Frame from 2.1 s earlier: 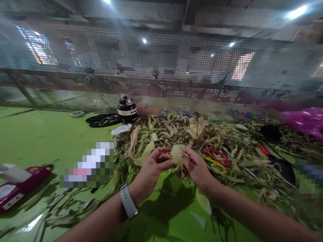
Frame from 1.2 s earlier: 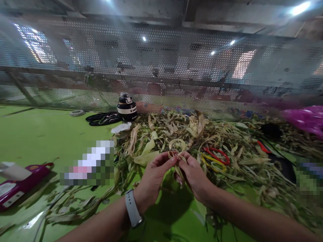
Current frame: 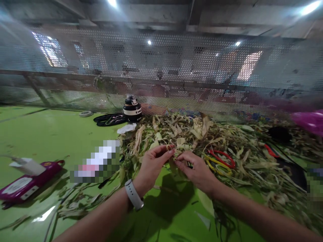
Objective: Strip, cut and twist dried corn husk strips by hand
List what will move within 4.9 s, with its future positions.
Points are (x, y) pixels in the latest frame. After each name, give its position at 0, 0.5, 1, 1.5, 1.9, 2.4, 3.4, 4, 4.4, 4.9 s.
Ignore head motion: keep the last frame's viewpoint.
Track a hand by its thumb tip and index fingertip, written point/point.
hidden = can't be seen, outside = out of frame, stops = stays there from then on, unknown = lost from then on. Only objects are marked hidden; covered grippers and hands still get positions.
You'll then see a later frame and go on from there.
pale corn husk strips: (175, 155) (180, 154) (179, 158) (176, 147) (175, 158) (178, 158) (178, 159) (184, 166) (193, 176) (194, 179)
left hand: (176, 152)/(175, 147) (177, 154)/(180, 150) (174, 152)/(170, 149) (168, 148)/(166, 148) (172, 151)/(168, 151) (179, 159)/(177, 157) (180, 163)/(172, 161) (182, 169)/(184, 162) (196, 189)/(203, 193) (192, 184)/(199, 192)
right hand: (176, 162)/(176, 165) (183, 154)/(181, 157) (188, 143)/(186, 142) (207, 146)/(192, 134) (194, 147)/(189, 142) (190, 150)/(183, 152) (182, 155)/(186, 163) (185, 152)/(187, 155) (191, 143)/(192, 146) (190, 142)/(192, 145)

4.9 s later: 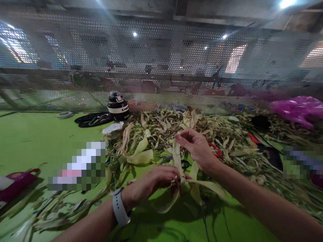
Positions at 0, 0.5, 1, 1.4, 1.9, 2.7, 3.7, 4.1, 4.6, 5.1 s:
pale corn husk strips: (181, 172) (174, 159) (170, 157) (166, 153) (165, 150) (160, 144) (161, 169) (171, 169) (171, 162) (171, 160)
left hand: (178, 177)/(186, 184) (175, 161)/(175, 167) (171, 155)/(169, 164) (165, 149)/(166, 151) (162, 146)/(160, 151) (163, 147)/(164, 144) (175, 179)/(173, 179) (180, 172)/(173, 187) (175, 160)/(176, 172) (173, 162)/(173, 172)
right hand: (176, 136)/(179, 139) (174, 139)/(177, 149) (174, 144)/(180, 154) (170, 152)/(176, 156) (173, 149)/(179, 156) (161, 170)/(167, 176) (167, 170)/(160, 160) (169, 152)/(168, 153) (169, 151)/(173, 159) (173, 153)/(180, 158)

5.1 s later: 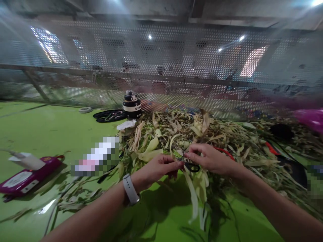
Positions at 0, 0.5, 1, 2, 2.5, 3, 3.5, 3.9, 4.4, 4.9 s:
pale corn husk strips: (182, 162) (179, 157) (178, 152) (177, 152) (174, 151) (176, 150) (173, 152) (173, 152) (173, 154) (177, 170)
left hand: (184, 163)/(183, 174) (183, 159)/(182, 160) (176, 150)/(180, 151) (179, 152)/(181, 152) (178, 151)/(175, 149) (179, 154)/(177, 151) (178, 153)/(177, 150) (176, 150)/(175, 148) (177, 155)/(176, 149) (190, 179)/(188, 173)
right hand: (185, 154)/(191, 161) (182, 169)/(189, 169) (186, 153)/(187, 152) (184, 150)/(186, 154) (184, 154)/(186, 157) (171, 162)/(171, 160) (170, 164)/(174, 170) (180, 156)/(179, 154) (180, 164)/(181, 169) (180, 160)/(171, 157)

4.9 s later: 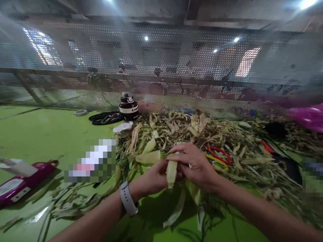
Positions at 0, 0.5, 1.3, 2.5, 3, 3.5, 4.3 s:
pale corn husk strips: (174, 171) (183, 169) (177, 160) (177, 160) (179, 164) (175, 150) (174, 154)
left hand: (187, 180)/(185, 174) (189, 179)/(180, 189) (178, 156)/(174, 163) (183, 166)/(178, 168) (186, 170)/(184, 174) (176, 155)/(176, 146) (174, 154)/(176, 150)
right hand: (177, 161)/(168, 159) (179, 156)/(176, 160) (178, 161)/(181, 164) (179, 155)/(176, 155) (176, 156)/(174, 155) (172, 164)/(173, 165) (172, 169)/(177, 177)

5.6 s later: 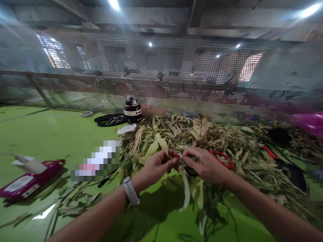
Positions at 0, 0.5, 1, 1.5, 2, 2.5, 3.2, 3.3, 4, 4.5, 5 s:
pale corn husk strips: (180, 160) (174, 156) (166, 158) (178, 156) (174, 154) (171, 158) (174, 159) (174, 159) (180, 155) (181, 154) (175, 153)
left hand: (180, 160)/(180, 159) (173, 150)/(174, 149) (169, 146)/(167, 144) (178, 157)/(179, 153) (174, 154)/(172, 150) (177, 160)/(175, 153) (179, 160)/(175, 147) (179, 161)/(176, 145) (181, 163)/(177, 152) (184, 162)/(180, 158) (169, 149)/(168, 150)
right hand: (182, 158)/(184, 164) (180, 161)/(182, 162) (176, 163)/(179, 168) (182, 154)/(184, 159) (178, 155)/(183, 146) (182, 160)/(178, 160) (180, 154)/(181, 159) (179, 154)/(180, 158) (181, 154)/(182, 158) (183, 151)/(184, 159) (175, 156)/(179, 155)

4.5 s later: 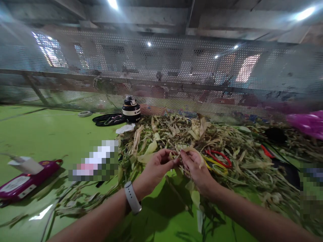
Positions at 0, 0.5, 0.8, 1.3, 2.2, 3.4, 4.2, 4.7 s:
pale corn husk strips: (180, 153) (174, 152) (169, 154) (180, 156) (179, 164) (177, 157) (188, 176) (184, 171)
left hand: (182, 161)/(179, 157) (168, 148)/(167, 149) (167, 147)/(165, 146) (178, 159)/(178, 157) (178, 160)/(176, 160) (177, 163)/(174, 160) (195, 195)/(193, 208) (194, 180)/(189, 192)
right hand: (182, 151)/(182, 158) (174, 155)/(178, 154) (175, 165)/(173, 154) (186, 148)/(185, 150) (182, 167)/(178, 169) (176, 159)/(179, 154) (179, 152)/(181, 155) (177, 155)/(178, 161)

